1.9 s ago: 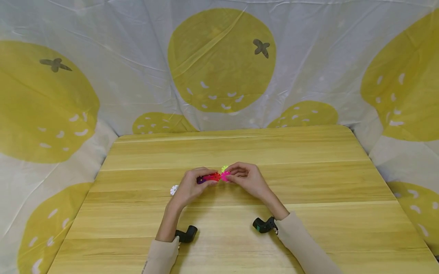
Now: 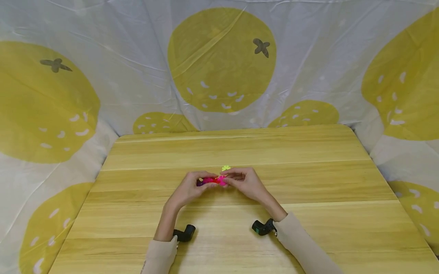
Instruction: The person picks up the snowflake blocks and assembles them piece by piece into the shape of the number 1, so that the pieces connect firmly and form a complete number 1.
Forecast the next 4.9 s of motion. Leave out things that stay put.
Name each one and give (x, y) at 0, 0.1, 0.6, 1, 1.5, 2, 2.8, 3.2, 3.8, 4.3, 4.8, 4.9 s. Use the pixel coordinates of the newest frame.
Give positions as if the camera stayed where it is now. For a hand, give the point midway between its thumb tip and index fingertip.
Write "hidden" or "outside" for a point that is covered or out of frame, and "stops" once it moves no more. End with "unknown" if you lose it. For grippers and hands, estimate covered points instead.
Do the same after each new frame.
pink snowflake block: (222, 180) (222, 180) (220, 177) (218, 176) (214, 176) (214, 178) stops
yellow snowflake block: (226, 168) (226, 168) (226, 168) (226, 168) (226, 168) (226, 169) (229, 173) (227, 175) (224, 177) stops
right hand: (218, 178) (218, 178) (217, 175) (216, 174) (226, 169) (221, 170) (225, 175) (224, 174) (221, 177) stops

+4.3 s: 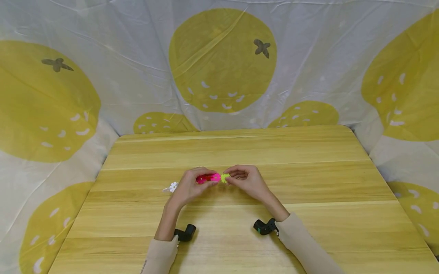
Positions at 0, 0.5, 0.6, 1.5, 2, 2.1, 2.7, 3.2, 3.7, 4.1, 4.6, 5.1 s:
multicolored snowflake block chain: (198, 180) (199, 181) (199, 181) (198, 181) (199, 181) (199, 181) (199, 179) (202, 180) (207, 184) (212, 183) (216, 181) (220, 180)
pink snowflake block: (216, 178) (216, 179) (216, 179) (216, 180) (216, 180) (216, 180) (220, 176) (223, 175) (221, 165) (223, 163) (223, 159) (223, 156)
yellow snowflake block: (224, 178) (223, 179) (223, 179) (221, 179) (222, 178) (222, 179) (226, 174) (228, 172) (226, 159) (226, 156) (225, 152) (224, 149)
left hand: (213, 180) (213, 181) (213, 181) (212, 182) (213, 182) (213, 182) (213, 176) (212, 174) (211, 169) (214, 167) (215, 168) (217, 175)

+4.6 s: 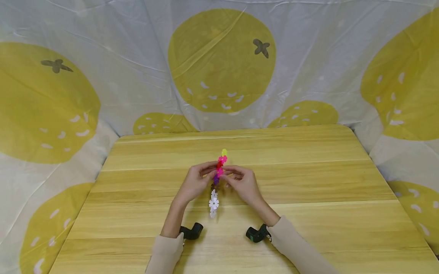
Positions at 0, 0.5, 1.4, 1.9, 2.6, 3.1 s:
multicolored snowflake block chain: (216, 181) (220, 180) (218, 174) (220, 172) (222, 169) (222, 168)
pink snowflake block: (222, 159) (223, 156) (220, 152) (220, 150) stops
yellow snowflake block: (224, 152) (224, 149) (220, 145) stops

